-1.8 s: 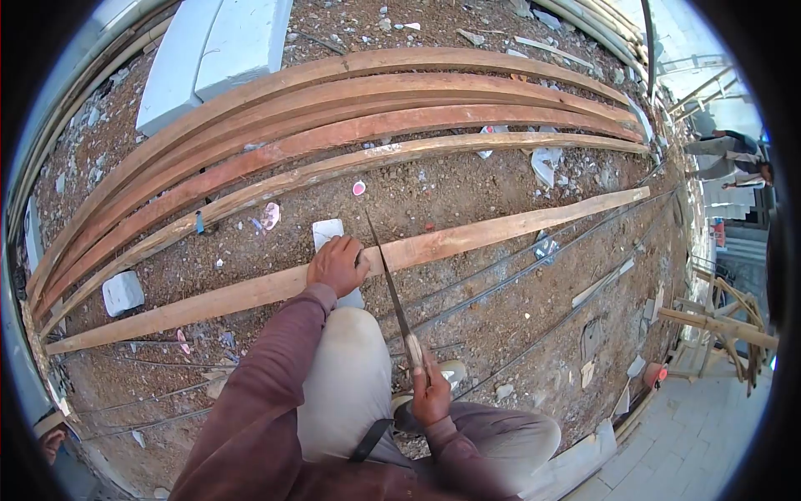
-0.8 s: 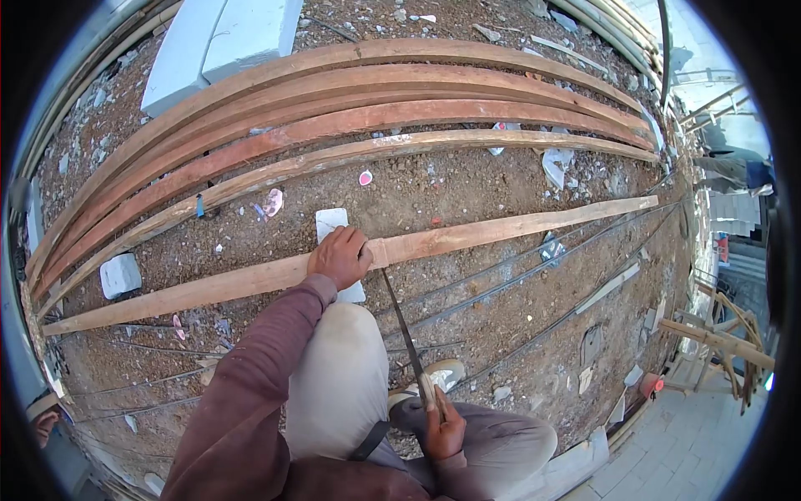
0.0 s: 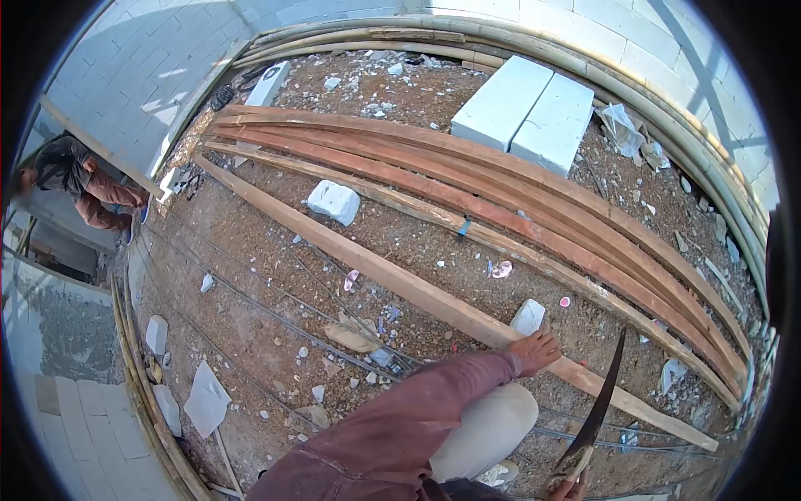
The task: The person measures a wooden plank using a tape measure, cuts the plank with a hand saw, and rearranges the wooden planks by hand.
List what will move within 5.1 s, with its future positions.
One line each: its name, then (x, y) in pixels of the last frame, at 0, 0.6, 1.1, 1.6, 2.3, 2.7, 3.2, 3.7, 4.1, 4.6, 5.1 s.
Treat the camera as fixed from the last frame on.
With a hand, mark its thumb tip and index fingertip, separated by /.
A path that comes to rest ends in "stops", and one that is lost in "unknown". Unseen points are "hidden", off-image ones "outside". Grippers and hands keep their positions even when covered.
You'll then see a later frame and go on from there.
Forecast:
hand saw: (593, 420) (591, 413) (602, 415) (602, 423) (590, 382) (615, 392) (630, 405) (627, 387) (601, 365) (602, 356) (590, 332)
pale wooden plank: (461, 314) (449, 323) (462, 315) (463, 299) (441, 290) (445, 292) (443, 290) (441, 287) (437, 283) (438, 288) (413, 274)
left hand: (540, 365)/(554, 351) (524, 383)/(541, 365) (540, 367)/(550, 347) (544, 345)/(547, 316) (535, 315)/(524, 301) (536, 316)/(526, 302) (535, 316)/(527, 301) (536, 317)/(528, 300) (536, 317)/(529, 300) (534, 314)/(525, 299) (531, 314)/(521, 304)
right hand: (574, 478)/(583, 469) (570, 467)/(577, 460) (577, 469)/(591, 458) (579, 473)/(592, 462) (578, 435)/(586, 428) (596, 444)/(606, 437) (630, 462)/(643, 447) (633, 435)/(644, 427) (608, 408)/(618, 400) (616, 386)/(626, 373) (599, 268)/(609, 249)

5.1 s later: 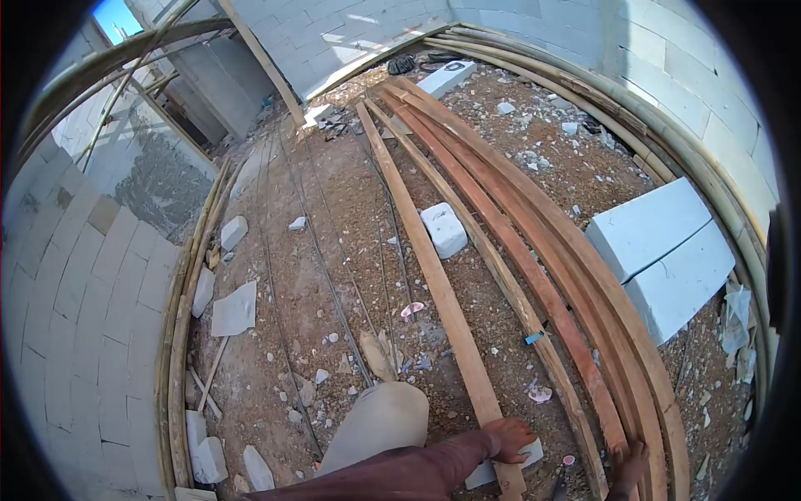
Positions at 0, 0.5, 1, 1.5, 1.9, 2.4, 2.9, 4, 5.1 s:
pale wooden plank: (463, 344) (461, 348) (460, 345) (460, 348) (480, 382) (466, 330) stops
reddish wooden plank: (563, 322) (573, 336) (572, 339) (584, 360) (595, 451) (541, 389) (506, 352) (465, 350) (454, 348)
left hand: (526, 454)/(527, 438) (524, 456)/(528, 439) (527, 454)/(527, 439) (527, 455)/(529, 440) (527, 453)/(525, 445) (493, 327)/(524, 330) (503, 333)/(515, 340) (469, 342)/(485, 351) (459, 339)/(478, 348)
right hand: (619, 451)/(640, 441) (602, 456)/(626, 441) (605, 462)/(624, 443) (612, 477)/(621, 470) (599, 497)/(610, 494) outside outside outside outside

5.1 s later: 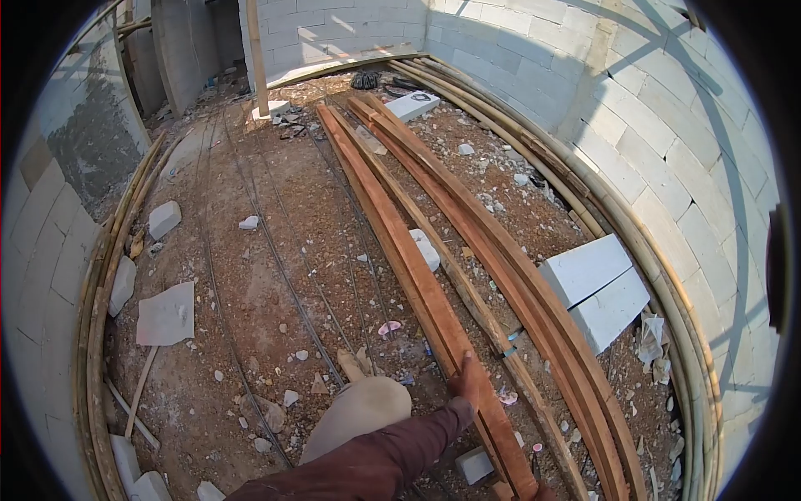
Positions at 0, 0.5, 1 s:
reddish wooden plank: (469, 361) (485, 406) (482, 406)
left hand: (467, 353)/(473, 361) (470, 357)/(445, 374) (472, 351)/(460, 368)

